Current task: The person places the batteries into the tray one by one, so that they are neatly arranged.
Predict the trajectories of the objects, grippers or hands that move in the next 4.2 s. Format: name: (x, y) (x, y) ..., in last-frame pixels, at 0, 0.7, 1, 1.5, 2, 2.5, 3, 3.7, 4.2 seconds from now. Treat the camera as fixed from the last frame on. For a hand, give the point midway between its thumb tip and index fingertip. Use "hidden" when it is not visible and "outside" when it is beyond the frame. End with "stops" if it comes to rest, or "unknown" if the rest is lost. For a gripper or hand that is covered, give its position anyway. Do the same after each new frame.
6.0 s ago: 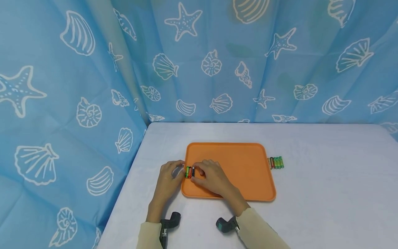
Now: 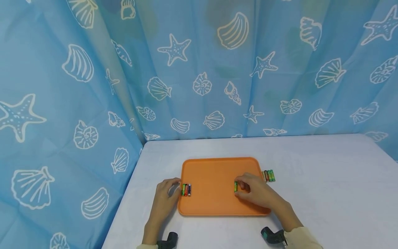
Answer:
green battery: (236, 187) (223, 189) (219, 189) (214, 189) (206, 189) (203, 189) (198, 189) (193, 188) (193, 189)
right hand: (236, 187) (224, 190) (220, 190) (216, 191) (209, 190) (205, 189) (200, 188) (196, 186) (203, 185)

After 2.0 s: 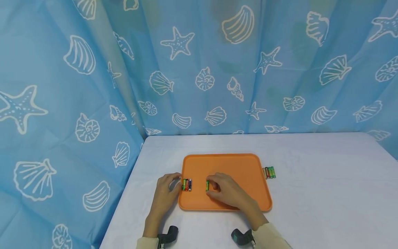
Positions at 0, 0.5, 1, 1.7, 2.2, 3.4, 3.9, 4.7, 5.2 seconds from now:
green battery: (207, 185) (204, 185) (198, 184) (194, 184) stops
right hand: (209, 186) (206, 185) (200, 184) (197, 182) (204, 181) (249, 171) (275, 167) (273, 171) (273, 172)

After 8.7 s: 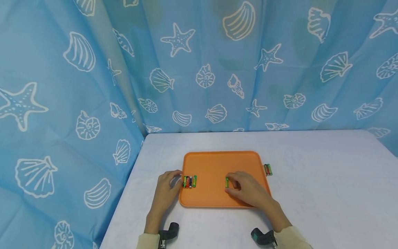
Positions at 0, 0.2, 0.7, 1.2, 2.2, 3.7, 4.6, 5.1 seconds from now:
green battery: (227, 183) (226, 182) (225, 182) (223, 179) (214, 175) (222, 180) stops
right hand: (227, 184) (226, 184) (224, 183) (219, 184) (208, 182) (210, 177) (256, 167) (271, 166)

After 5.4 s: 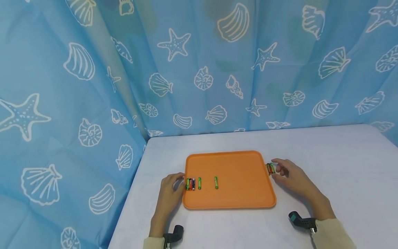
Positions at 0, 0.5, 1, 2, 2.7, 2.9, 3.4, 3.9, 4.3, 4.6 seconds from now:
green battery: (273, 168) (274, 168) (274, 168) (281, 181) (282, 177) (284, 178) (283, 176) stops
right hand: (272, 166) (271, 167) (272, 167) (276, 171) (278, 177) (279, 178) (280, 176) (281, 175) (277, 174) (278, 175)

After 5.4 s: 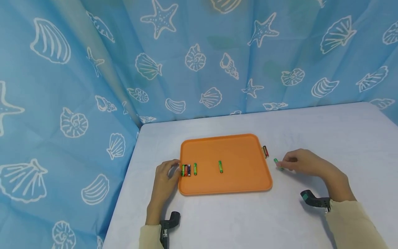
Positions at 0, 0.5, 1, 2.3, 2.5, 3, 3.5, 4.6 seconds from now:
green battery: (221, 167) (221, 167) (221, 167) (221, 167) (221, 167) (220, 166) (212, 167) (198, 170)
green battery: (278, 164) (269, 165) (269, 164) (241, 163) (236, 166) (223, 165) (216, 166) (204, 170)
right hand: (280, 166) (271, 164) (269, 164) (243, 165) (236, 167) (225, 167) (217, 167) (207, 170)

